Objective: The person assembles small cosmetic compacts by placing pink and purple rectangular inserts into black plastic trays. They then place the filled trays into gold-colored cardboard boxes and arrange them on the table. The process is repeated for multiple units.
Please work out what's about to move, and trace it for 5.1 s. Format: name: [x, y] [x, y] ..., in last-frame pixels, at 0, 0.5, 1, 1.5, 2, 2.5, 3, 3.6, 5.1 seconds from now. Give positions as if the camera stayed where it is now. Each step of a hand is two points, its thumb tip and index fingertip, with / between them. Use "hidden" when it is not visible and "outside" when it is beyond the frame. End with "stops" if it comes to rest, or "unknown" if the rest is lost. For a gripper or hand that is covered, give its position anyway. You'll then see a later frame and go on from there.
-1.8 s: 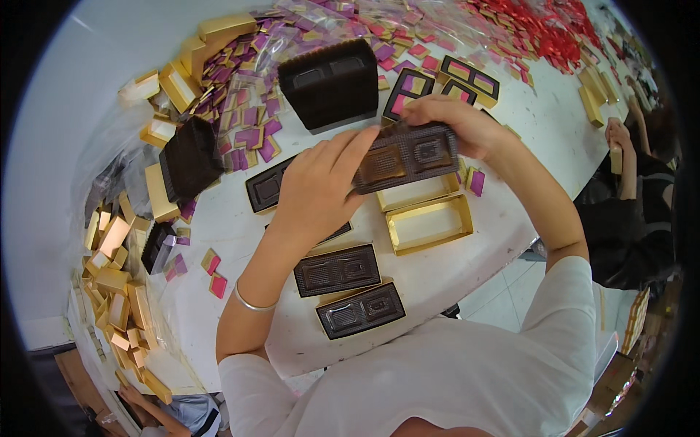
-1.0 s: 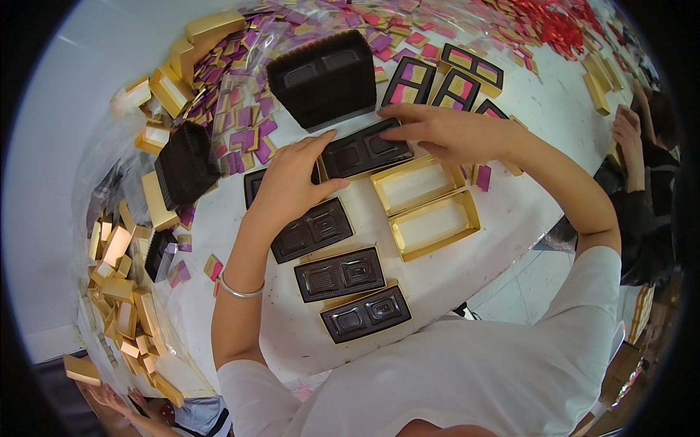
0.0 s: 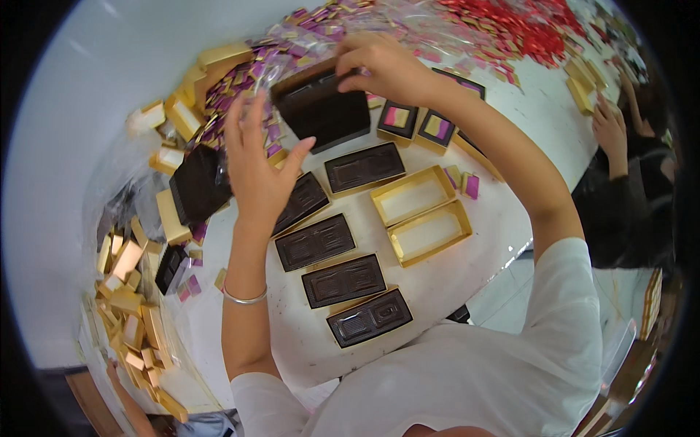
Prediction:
black plastic tray: [315, 81] [414, 183] [398, 197] [397, 205] [407, 197] stops
black plastic tray: hidden [317, 92] [317, 92] [317, 92] [319, 92] [381, 133] [407, 206] [368, 162] [436, 245]
left hand: [303, 138]/[271, 97] [405, 211]/[395, 164] [382, 224]/[381, 175] [384, 229]/[386, 194] [313, 153]/[305, 139] [339, 176]/[339, 130] [405, 249]/[415, 231] [417, 278]/[418, 240] [412, 276]/[411, 224]
right hand: [342, 82]/[345, 75] [452, 194]/[437, 168] [434, 205]/[415, 188] [436, 216]/[425, 193] [362, 101]/[351, 89] [407, 97]/[398, 107] [468, 300]/[477, 263] [391, 157]/[377, 133] [479, 256]/[456, 238]

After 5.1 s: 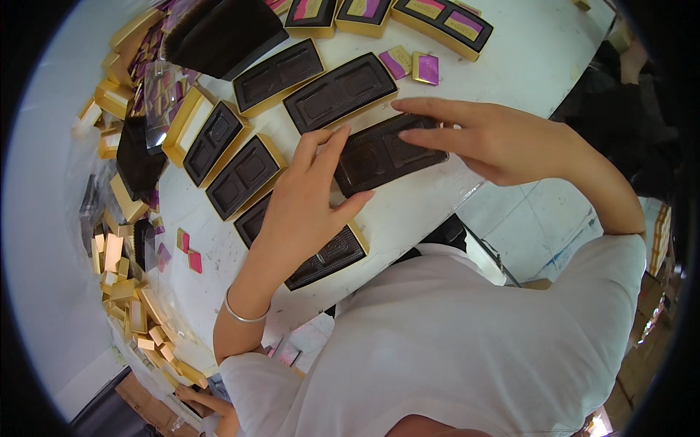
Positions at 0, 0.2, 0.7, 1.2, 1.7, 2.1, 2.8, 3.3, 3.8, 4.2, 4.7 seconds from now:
purple and gold insert: [427, 69] [427, 69] [427, 69] [420, 68] [316, 86] [270, 72] [264, 82] stops
purple and gold insert: [396, 62] [396, 62] [396, 62] [396, 62] [396, 62] [396, 62] [396, 62] [344, 70] [318, 109] stops
left hand: [366, 195]/[350, 128] [365, 195]/[354, 132] [367, 196]/[353, 136] [375, 208]/[379, 160] [305, 118]/[284, 72] [239, 90]/[231, 69] [280, 107]/[250, 80] [279, 111]/[253, 69] [322, 141]/[304, 91] [306, 134]/[279, 84] [295, 130]/[273, 88]
right hand: [455, 163]/[416, 139] [446, 140]/[420, 128] [443, 155]/[415, 132] [436, 82]/[421, 59] [333, 62]/[310, 57] [281, 88]/[267, 63] [405, 49]/[396, 36] [379, 85]/[336, 60] [358, 121]/[334, 116] outside outside

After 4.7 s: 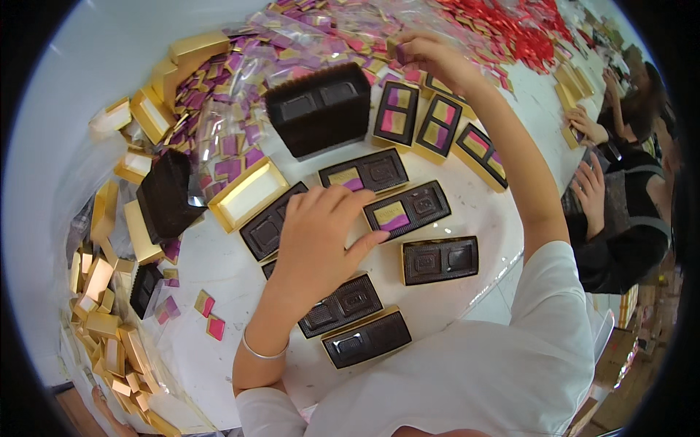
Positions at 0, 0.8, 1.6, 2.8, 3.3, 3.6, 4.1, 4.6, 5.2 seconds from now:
purple and gold insert: [398, 50] [431, 265] [425, 263] stops
bunch of purple and gold inserts: hidden hidden hidden hidden [329, 19] outside [252, 89] [284, 309] [259, 312]
left hand: [377, 238]/[367, 197] [415, 284]/[422, 245] [366, 250]/[360, 223] [293, 211]/[282, 195] [287, 216]/[282, 198] [296, 209]/[299, 180] [208, 181]/[268, 151] [282, 259]/[309, 278] [262, 270]/[281, 270]
right hand: [403, 53]/[390, 45] [439, 275]/[436, 266] [369, 78]/[371, 70] [276, 66]/[268, 38] [321, 1]/[318, 15] outside [219, 91]/[210, 88] [299, 288]/[255, 245] [296, 276]/[276, 253]

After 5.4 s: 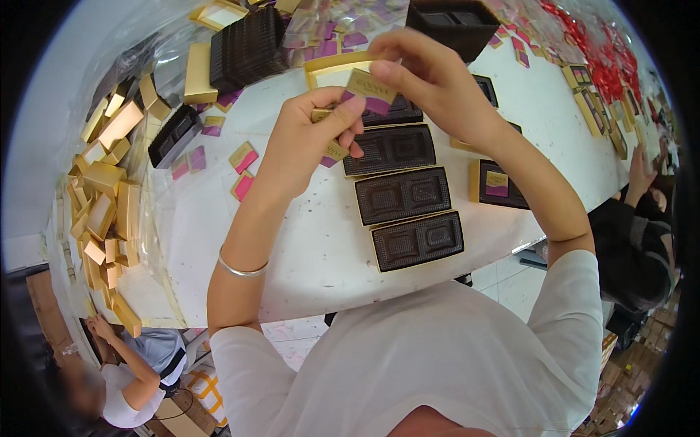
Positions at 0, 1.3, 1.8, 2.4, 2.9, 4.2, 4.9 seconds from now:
purple and gold insert: [370, 92] hidden [358, 108] stops
purple and gold insert: hidden [330, 126] [362, 152] stops
bunch of purple and gold inserts: [331, 147] [315, 101] [292, 97] [393, 173] [379, 194] [386, 198] [386, 198]
purple and gold insert: [213, 126] [213, 126] [213, 126] [213, 126] [213, 126] [223, 121] [394, 242]
left hand: [360, 97]/[364, 117] [291, 71]/[320, 70] [273, 72]/[302, 53] [352, 154]/[361, 133] [370, 221]/[373, 182] [213, 162]/[199, 153] [202, 171]/[195, 160]
right hand: [372, 90]/[374, 70] [348, 146]/[335, 110] [377, 165]/[369, 154] [411, 180]/[412, 173] [406, 210]/[392, 194] [234, 121]/[230, 115] [401, 256]/[407, 249]

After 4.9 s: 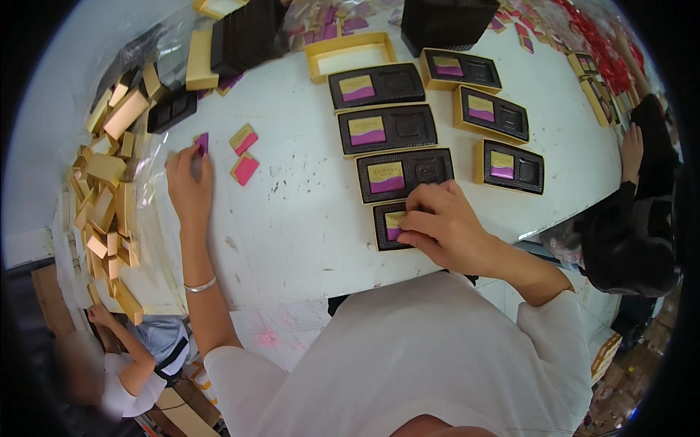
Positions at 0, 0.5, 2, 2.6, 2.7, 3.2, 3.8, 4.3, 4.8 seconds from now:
bunch of pink and purple inserts: hidden hidden hidden outside outside [502, 83] [484, 141] [442, 82] [459, 118]
pink and gold insert: hidden hidden hidden hidden hidden hidden [508, 121] [463, 72] [478, 69]
left hand: [203, 157]/[196, 147] outside/[301, 435] unknown
right hand: [404, 240]/[409, 232] [507, 47]/[503, 29] outside outside outside [516, 56]/[497, 40] [516, 142]/[514, 117] [473, 80]/[469, 73] [484, 105]/[478, 95]

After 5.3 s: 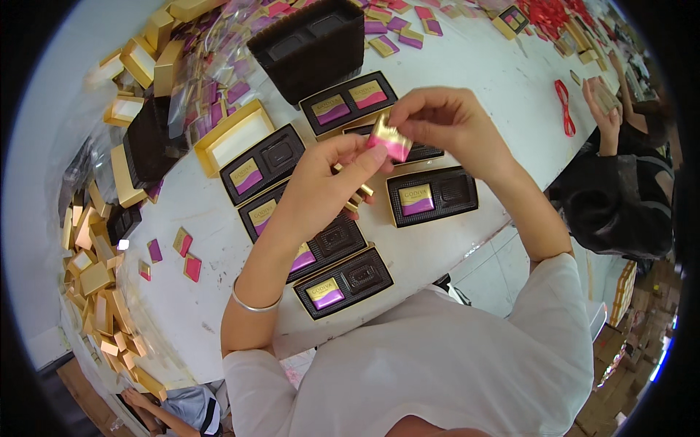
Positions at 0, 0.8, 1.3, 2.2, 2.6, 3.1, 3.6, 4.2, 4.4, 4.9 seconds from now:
bunch of pink and purple inserts: [354, 191] [349, 174] [373, 210] [422, 261] [314, 250] [301, 224] [253, 234] [231, 228] [218, 222] [236, 197]
pink and gold insert: [389, 139] [410, 140] stops
pink and gold insert: hidden hidden [411, 149] [451, 252] [443, 186] [448, 192] [448, 192] hidden hidden hidden
pink and gold insert: hidden hidden hidden hidden hidden hidden [287, 190] [282, 163] [281, 155] hidden
left hand: [380, 145]/[386, 151] [334, 107]/[382, 131] [381, 132]/[405, 144] [450, 243]/[452, 218] [318, 187]/[347, 193] [257, 160]/[314, 166] [263, 190]/[279, 197] [242, 184]/[258, 197] [210, 170]/[237, 180] [199, 172]/[237, 152]
right hand: [399, 131]/[390, 126] [418, 146]/[406, 134] [426, 152]/[410, 146] [460, 271]/[464, 257] [454, 200]/[451, 195] [344, 234]/[336, 215] [317, 213]/[288, 196] [316, 168]/[291, 157] [303, 158]/[294, 150] [256, 217]/[239, 191]

